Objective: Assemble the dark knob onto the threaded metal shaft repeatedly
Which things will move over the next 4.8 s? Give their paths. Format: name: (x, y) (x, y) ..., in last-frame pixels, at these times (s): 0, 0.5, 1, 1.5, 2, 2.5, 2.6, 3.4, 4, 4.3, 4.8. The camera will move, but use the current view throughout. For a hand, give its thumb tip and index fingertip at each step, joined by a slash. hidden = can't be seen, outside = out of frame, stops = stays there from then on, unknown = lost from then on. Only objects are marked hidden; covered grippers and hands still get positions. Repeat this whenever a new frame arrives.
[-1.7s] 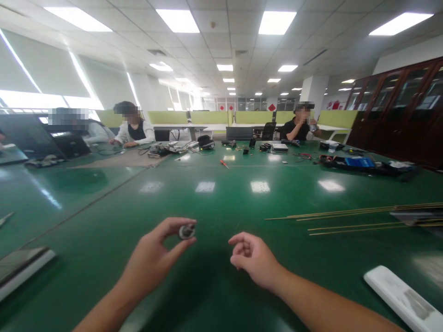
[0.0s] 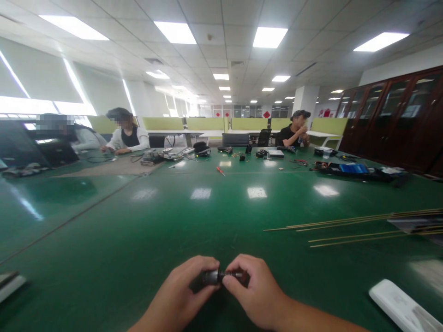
metal cylindrical knob with dark threaded shaft: (217, 277) (217, 277) (216, 276) (215, 276) (214, 275) (216, 276) (216, 275) (215, 273) (213, 272) (214, 271) (213, 266)
left hand: (212, 284)/(219, 272) (212, 284)/(217, 272) (211, 283)/(217, 270) (210, 282)/(216, 270) (209, 282)/(216, 270) (210, 283)/(216, 270) (211, 282)/(216, 271) (210, 280)/(215, 268) (209, 278)/(214, 266) (209, 276)/(213, 264) (208, 274)/(212, 261)
right hand: (225, 282)/(226, 285) (226, 281)/(227, 284) (227, 281)/(228, 283) (227, 281)/(228, 284) (228, 280)/(229, 285) (228, 279)/(230, 284) (227, 280)/(231, 285) (229, 278)/(230, 282) (231, 276)/(232, 277) (231, 272)/(233, 274) (230, 269)/(232, 270)

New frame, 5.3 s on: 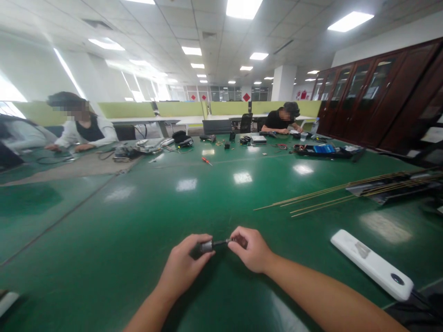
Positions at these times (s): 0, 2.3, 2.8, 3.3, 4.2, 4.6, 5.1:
right hand: (229, 244)/(231, 245) (213, 259)/(202, 274) (216, 262)/(206, 272) (223, 256)/(221, 246) (228, 256)/(224, 241) (227, 253)/(222, 242) (225, 250)/(224, 246)

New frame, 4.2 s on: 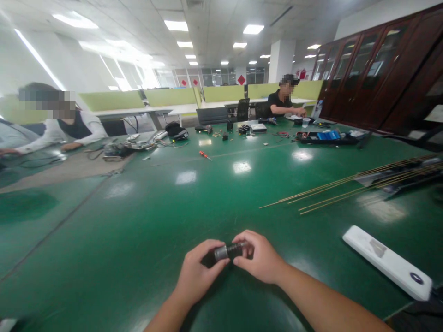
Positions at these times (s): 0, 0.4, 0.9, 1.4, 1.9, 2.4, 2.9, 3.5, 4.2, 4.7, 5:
right hand: (238, 263)/(233, 248) (236, 261)/(230, 249) (234, 257)/(232, 252) (234, 257)/(233, 253) (233, 257)/(232, 252) (233, 254)/(232, 251) (230, 251)/(230, 248) (232, 252)/(230, 249) (234, 253)/(231, 251) stops

